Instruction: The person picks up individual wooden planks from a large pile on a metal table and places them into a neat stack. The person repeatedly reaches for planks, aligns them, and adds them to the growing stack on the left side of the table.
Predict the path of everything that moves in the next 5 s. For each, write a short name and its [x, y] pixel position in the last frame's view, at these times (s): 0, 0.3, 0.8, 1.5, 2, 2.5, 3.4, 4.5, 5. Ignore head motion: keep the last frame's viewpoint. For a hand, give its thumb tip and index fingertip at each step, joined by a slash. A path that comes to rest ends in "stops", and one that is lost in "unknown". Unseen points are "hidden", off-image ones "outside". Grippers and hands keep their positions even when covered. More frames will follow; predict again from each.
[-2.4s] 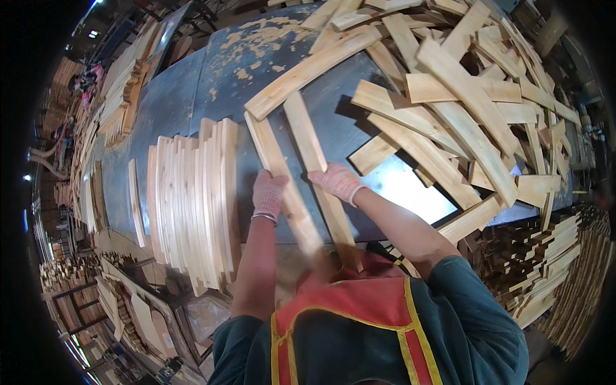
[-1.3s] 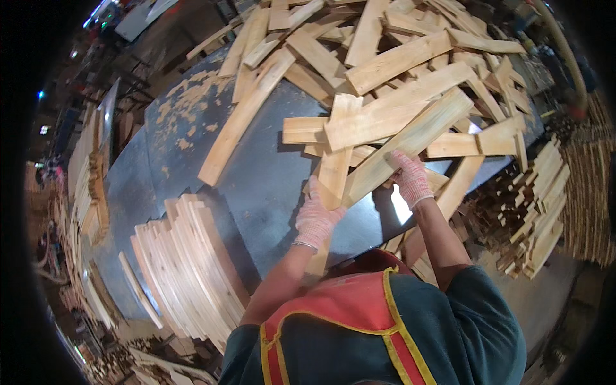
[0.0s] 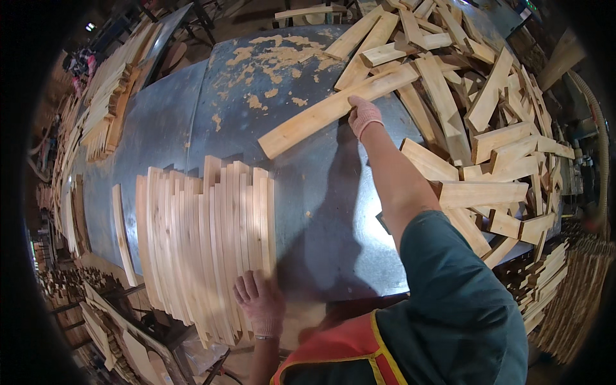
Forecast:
long plank with dark knot: [337, 106] [351, 188] [303, 295] [508, 230] [599, 176] hidden hidden hidden hidden
curved wooden plank: [501, 252] [501, 252] [501, 252] [501, 252] [539, 297] hidden hidden hidden hidden
curved wooden plank: hidden hidden hidden [504, 207] [511, 197] [508, 222] [289, 275] hidden hidden
curved wooden plank: hidden hidden hidden hidden [490, 269] [490, 269] [490, 269] [477, 263] [437, 285]
left hand: [272, 287]/[257, 270] [276, 285]/[257, 269] [310, 302]/[321, 289] [384, 300]/[382, 280] [427, 202]/[433, 155] [420, 250]/[417, 223] [286, 313]/[263, 296] [307, 316]/[305, 298] [298, 314]/[277, 296]
right hand: [352, 96]/[354, 101] [359, 149]/[357, 149] [332, 245]/[335, 236] [410, 263]/[405, 233] [526, 301]/[527, 303] [512, 262]/[516, 255] [404, 261]/[414, 230] [502, 243]/[498, 243] [478, 230]/[475, 214]

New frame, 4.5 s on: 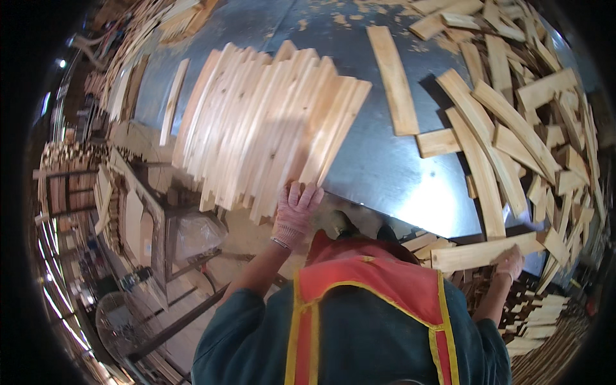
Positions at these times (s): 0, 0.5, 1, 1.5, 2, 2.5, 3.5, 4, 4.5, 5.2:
curved wooden plank: [486, 252] [448, 213] [321, 163] hidden hidden hidden hidden hidden hidden hidden
bundle of aligned planks: hidden hidden [283, 162] [328, 141] [302, 35] [305, 139] [284, 124] [220, 95] [213, 97] [213, 97]
curved wooden plank: [393, 79] [393, 79] [393, 79] [393, 79] [393, 79] [393, 79] [393, 79] [393, 79] [396, 80] [318, 97]
long wooden plank: [479, 173] [479, 173] [479, 173] [479, 173] [479, 173] [479, 173] [479, 173] [479, 173] [479, 173] [408, 143]
left hand: [311, 210]/[318, 187] [304, 203]/[293, 175] [252, 205]/[263, 209] [311, 131]/[295, 135] [316, 74]/[262, 42] [283, 152]/[287, 132] [323, 183]/[330, 165] [240, 144]/[238, 125] [248, 129]/[247, 102] [307, 128]/[309, 105]
right hand: [515, 248]/[511, 247] [501, 184]/[502, 170] [335, 126]/[338, 126] [350, 123]/[370, 119] [361, 63]/[387, 34] [352, 163]/[361, 135] [322, 147]/[332, 139] [231, 114]/[256, 111] [387, 116]/[407, 109] [413, 160]/[443, 167]

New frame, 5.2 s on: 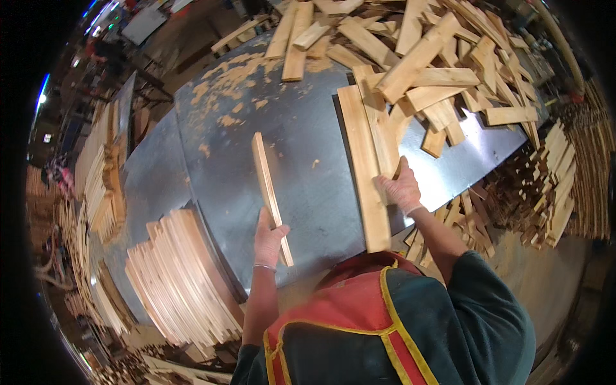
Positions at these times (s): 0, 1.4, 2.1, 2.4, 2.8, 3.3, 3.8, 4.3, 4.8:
curved wooden plank: [270, 197] [330, 167] [289, 196] [245, 227] hidden hidden hidden hidden hidden
pale wooden plank: [441, 78] [447, 79] [311, 201] [258, 230] hidden hidden hidden hidden hidden
long curved wooden plank: [419, 56] [419, 56] [419, 56] [419, 56] [419, 56] [427, 42] [367, 134] [273, 208] hidden
yellowish wooden plank: hidden [484, 58] [484, 58] [484, 58] [484, 58] [480, 58] [394, 130] [280, 208] hidden
left hand: [286, 229]/[270, 209] [345, 217]/[322, 190] [298, 241]/[278, 219] [266, 263]/[241, 249] [245, 238]/[217, 222] [369, 94]/[358, 63] [367, 217]/[342, 199] [282, 250]/[263, 243] [329, 188]/[300, 175]
right hand: [380, 178]/[402, 159] [458, 77]/[458, 83] [299, 220]/[304, 209] [314, 210]/[311, 198] [476, 100]/[482, 102] [470, 61]/[482, 70] [370, 187]/[377, 160] [356, 180]/[357, 159] [452, 77]/[462, 80]

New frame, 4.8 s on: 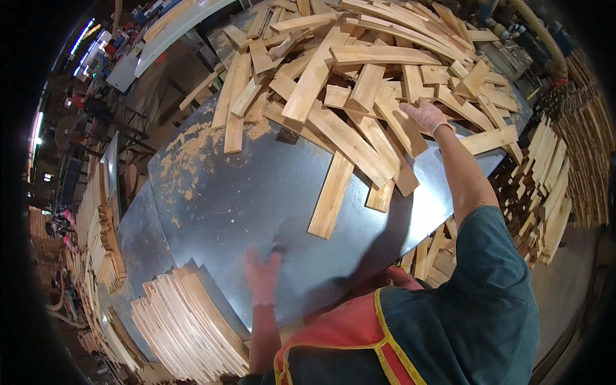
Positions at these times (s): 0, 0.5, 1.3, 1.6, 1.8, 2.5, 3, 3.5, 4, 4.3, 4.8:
flat wooden plank: [331, 194] [357, 200] [236, 265] [230, 291] [224, 287] hidden hidden hidden hidden hidden hidden
pale wooden plank: [399, 120] [389, 136] [246, 208] [249, 287] [234, 286] hidden hidden hidden hidden hidden hidden
pale wooden plank: hidden hidden [250, 280] [250, 280] [250, 280] [253, 224] [247, 266] hidden hidden hidden hidden
curved wooden plank: hidden hidden [302, 157] [302, 157] [302, 157] [312, 172] [287, 236] [226, 286] hidden hidden hidden
yellowish wooden plank: hidden hidden [389, 157] [389, 157] [389, 157] [389, 157] [389, 157] [389, 157] [382, 159] [375, 154] [349, 217]
yellowish wooden plank: hidden hidden hidden hidden hidden hidden [457, 61] [457, 61] [480, 81] [478, 81] [438, 146]
left hand: [278, 256]/[252, 244] [346, 151]/[343, 156] [266, 297]/[259, 287] [261, 293]/[234, 290] [244, 295]/[225, 292] [284, 279]/[259, 268] [295, 307]/[273, 289] [249, 306]/[228, 298] [365, 220]/[349, 189] [362, 210]/[352, 183] [338, 299]/[333, 289]
right hand: [401, 107]/[418, 104] [377, 124]/[395, 99] [272, 265]/[277, 240] [266, 301]/[259, 285] [268, 290]/[259, 279] [334, 192]/[321, 191] [318, 286]/[316, 272] [354, 223]/[349, 210] [474, 97]/[470, 108] [466, 95]/[463, 96] [410, 171]/[408, 163]

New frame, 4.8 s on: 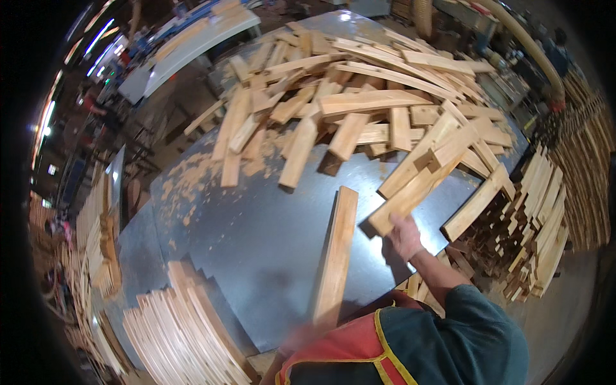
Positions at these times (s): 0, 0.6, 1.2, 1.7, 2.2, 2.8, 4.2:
yellowish wooden plank: [335, 255] [216, 310] hidden hidden hidden hidden hidden
yellowish wooden plank: [414, 193] [285, 271] hidden hidden hidden hidden hidden
pale wooden plank: hidden hidden [429, 121] [350, 201] [240, 296] hidden hidden
flat wooden plank: [476, 202] [476, 202] [476, 202] [476, 202] [456, 214] [334, 239] hidden
left hand: [321, 331]/[317, 321] [250, 350]/[228, 344] [350, 283]/[336, 258] [365, 238]/[360, 228] [250, 333]/[235, 321] [329, 278]/[316, 257] [286, 327]/[262, 312]
right hand: [394, 214]/[394, 205] [319, 312]/[310, 301] [420, 132]/[436, 112] [425, 208]/[435, 199] [457, 210]/[455, 207] [431, 205]/[436, 194] [365, 81]/[364, 89]

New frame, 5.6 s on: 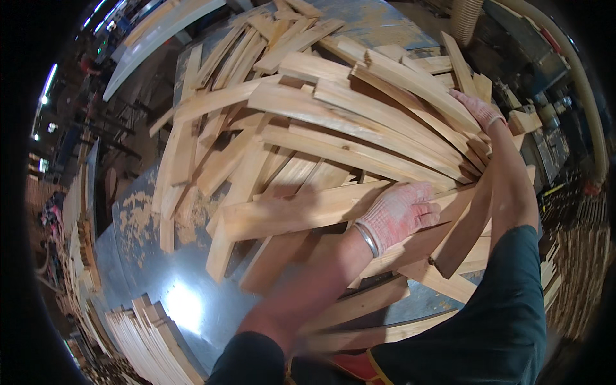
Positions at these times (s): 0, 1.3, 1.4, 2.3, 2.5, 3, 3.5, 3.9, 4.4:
bunch of curved planks: [375, 125] [203, 358] [200, 359] [197, 358] [200, 335] [195, 358] stops
wide curved wooden plank: hidden [226, 359] [230, 368] outside outside [279, 365] [262, 319] [272, 310] [261, 309]
long pale wooden plank: hidden outside outside outside outside outside outside outside [166, 382]
left hand: [421, 181]/[428, 187] [240, 371]/[240, 358] [232, 374]/[234, 362] [171, 358]/[167, 349] [187, 344]/[185, 338] [196, 374]/[182, 366] outside outside outside/[209, 381]
right hand: [449, 91]/[451, 99] [190, 363]/[207, 341] [191, 365]/[207, 345] [165, 337]/[162, 339] [190, 314]/[191, 316] [209, 324]/[209, 315] [228, 298]/[231, 285] [242, 291]/[242, 279] [231, 287]/[238, 274]

